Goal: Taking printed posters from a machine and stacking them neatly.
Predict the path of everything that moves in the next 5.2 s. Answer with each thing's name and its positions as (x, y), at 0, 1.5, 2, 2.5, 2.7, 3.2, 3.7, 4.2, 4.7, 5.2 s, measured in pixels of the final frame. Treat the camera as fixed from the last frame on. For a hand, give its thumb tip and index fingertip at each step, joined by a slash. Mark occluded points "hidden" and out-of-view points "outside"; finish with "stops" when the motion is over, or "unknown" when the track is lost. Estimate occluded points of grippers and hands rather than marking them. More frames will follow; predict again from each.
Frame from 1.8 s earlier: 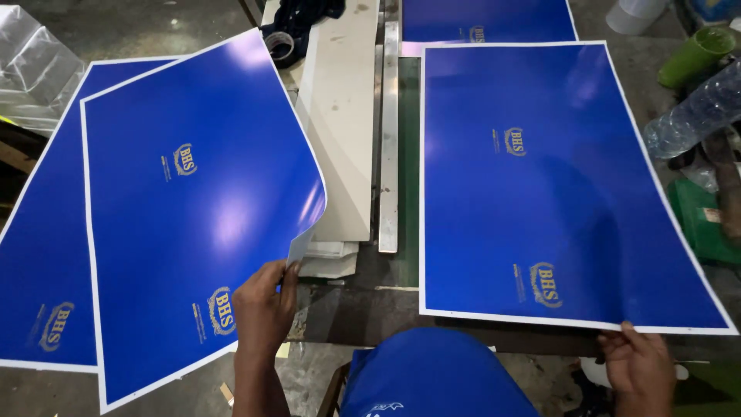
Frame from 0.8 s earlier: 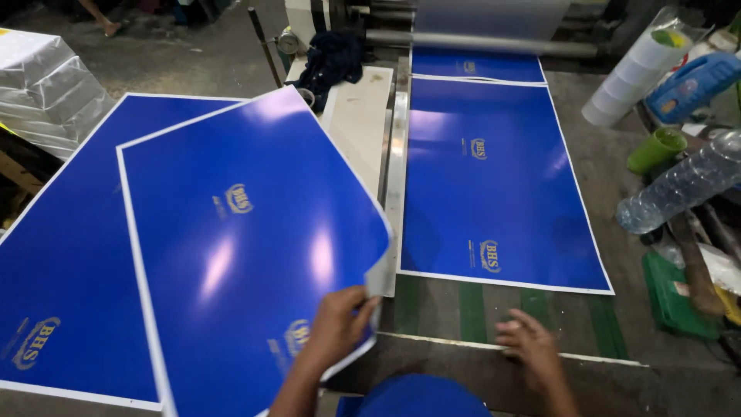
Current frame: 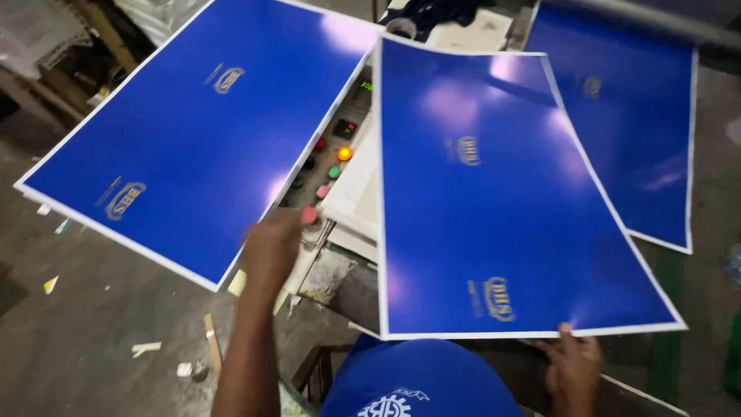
blue BHS poster: (492, 197) (603, 255) (601, 201) outside stops
blue BHS poster: (220, 133) (309, 131) (301, 139) (381, 208) (392, 214) (477, 227) (554, 261) (591, 266) (615, 255) (610, 194)
blue BHS poster: hidden (231, 127) (231, 127) (231, 127) (231, 127) (231, 127) (231, 127) (240, 82) (521, 172) (509, 167)
left hand: (294, 226)/(299, 222) (336, 234)/(324, 239) (325, 238)/(320, 236) (461, 282)/(460, 273) (499, 306)/(496, 287) (274, 222)/(275, 201) (230, 212)/(211, 209) (208, 192)/(199, 195) (268, 217)/(259, 222) (288, 224)/(282, 227)
right hand: (562, 325)/(564, 321) (618, 408)/(629, 398) (614, 327)/(611, 321) (466, 326)/(470, 296) (454, 328)/(454, 308) (536, 332)/(531, 326) (615, 379)/(611, 374) (628, 399)/(638, 387) (627, 407)/(636, 399) (624, 316)/(628, 308)

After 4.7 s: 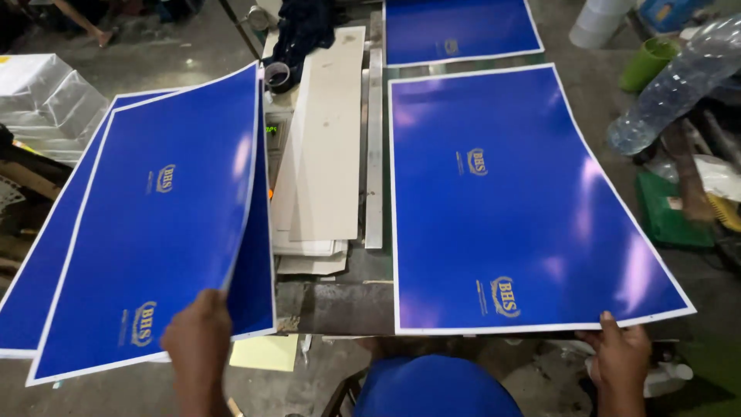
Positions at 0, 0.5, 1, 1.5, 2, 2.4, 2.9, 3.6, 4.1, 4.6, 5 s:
blue BHS poster: (504, 197) (485, 149) (428, 23) (428, 23) (428, 23) (428, 23) (428, 23) (428, 23) (428, 23) hidden hidden
blue BHS poster: (162, 220) (146, 223) (259, 233) (363, 236) (490, 192) (521, 199) (515, 191) (483, 142) (483, 27) stops
blue BHS poster: (249, 278) (249, 278) (249, 278) (249, 278) (155, 220) (123, 223) (186, 230) (184, 228) (226, 253) (378, 211) (477, 188)
left hand: (218, 296)/(212, 305) (235, 294)/(232, 300) (408, 248)/(401, 250) (377, 291)/(375, 270) (265, 331)/(258, 307) (181, 284)/(177, 283) (299, 288)/(295, 285) (297, 292)/(291, 286) (412, 270)/(412, 262) (343, 266)/(346, 257) (196, 330)/(163, 343)
right hand: (604, 315)/(609, 304) (568, 238)/(570, 230) (435, 301)/(433, 276) (493, 297)/(487, 294) (597, 281)/(599, 271) (635, 294)/(638, 280) (602, 317)/(603, 307) (556, 241)/(557, 233) (460, 279)/(458, 264) (500, 286)/(497, 279) (592, 295)/(595, 276)

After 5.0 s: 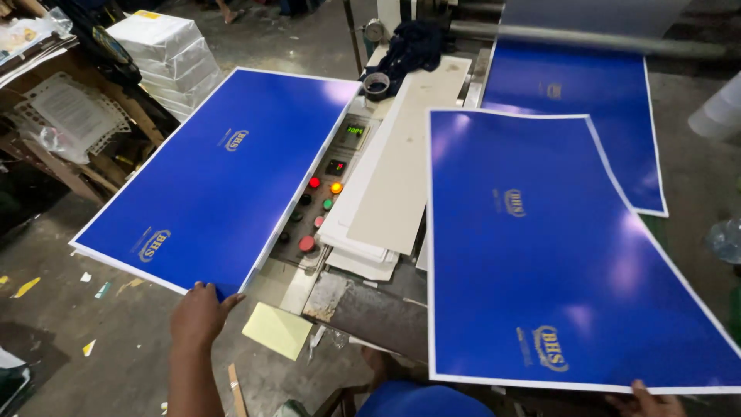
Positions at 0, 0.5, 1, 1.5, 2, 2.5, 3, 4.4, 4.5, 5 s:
blue BHS poster: (544, 243) (586, 267) (622, 280) (639, 254) (709, 123) stops
blue BHS poster: (220, 174) (248, 171) (366, 192) (483, 281) (631, 335) (498, 285) (550, 259) (671, 291) (680, 289) (642, 116)
blue BHS poster: hidden (294, 218) (294, 218) (294, 218) (294, 218) (294, 218) (294, 218) (369, 236) (368, 240) (376, 267)
left hand: (241, 294)/(211, 297) (201, 296)/(195, 297) (278, 285)/(266, 288) (364, 301)/(356, 302) (491, 324)/(486, 317) (455, 314)/(448, 290) (240, 322)/(222, 319) (371, 299)/(363, 301) (371, 299)/(364, 299) (395, 311)/(393, 305)
right hand: (642, 396)/(651, 377) outside/(659, 414) outside (610, 360)/(609, 351) (494, 367)/(494, 344) (534, 373)/(526, 367) (629, 390)/(629, 378) outside (626, 406)/(628, 396) (619, 352)/(623, 343)

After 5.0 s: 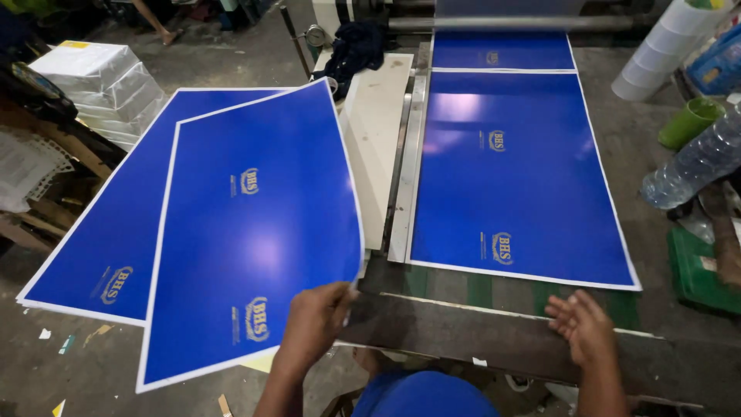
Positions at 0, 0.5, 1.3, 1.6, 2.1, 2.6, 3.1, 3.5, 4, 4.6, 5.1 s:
blue BHS poster: (257, 226) (337, 251) (485, 223) (512, 232) (520, 225) (505, 202) (493, 161) stops
blue BHS poster: (110, 226) (110, 226) (110, 226) (173, 184) (199, 172) (209, 184) (229, 223) (304, 256) (461, 221) (519, 225) (514, 232)
blue BHS poster: hidden hidden hidden (78, 242) (78, 242) (78, 242) (78, 242) (78, 242) (78, 242) (103, 193) (170, 181)
left hand: (353, 294)/(351, 289) (466, 314)/(459, 311) (214, 320)/(188, 331) (188, 304)/(183, 310) (197, 277)/(192, 281) (186, 270)/(179, 274) (343, 296)/(348, 283) (463, 319)/(459, 304) (266, 291)/(237, 279) (266, 302)/(258, 304) (190, 255)/(175, 272)
right hand: (572, 298)/(576, 289) (446, 341)/(446, 340) (614, 338)/(614, 328) (641, 367)/(646, 354) (625, 375)/(624, 366) (578, 329)/(580, 317) (522, 319)/(522, 305) (454, 331)/(449, 330) (582, 323)/(584, 313) (648, 359)/(651, 344) (621, 371)/(623, 359)

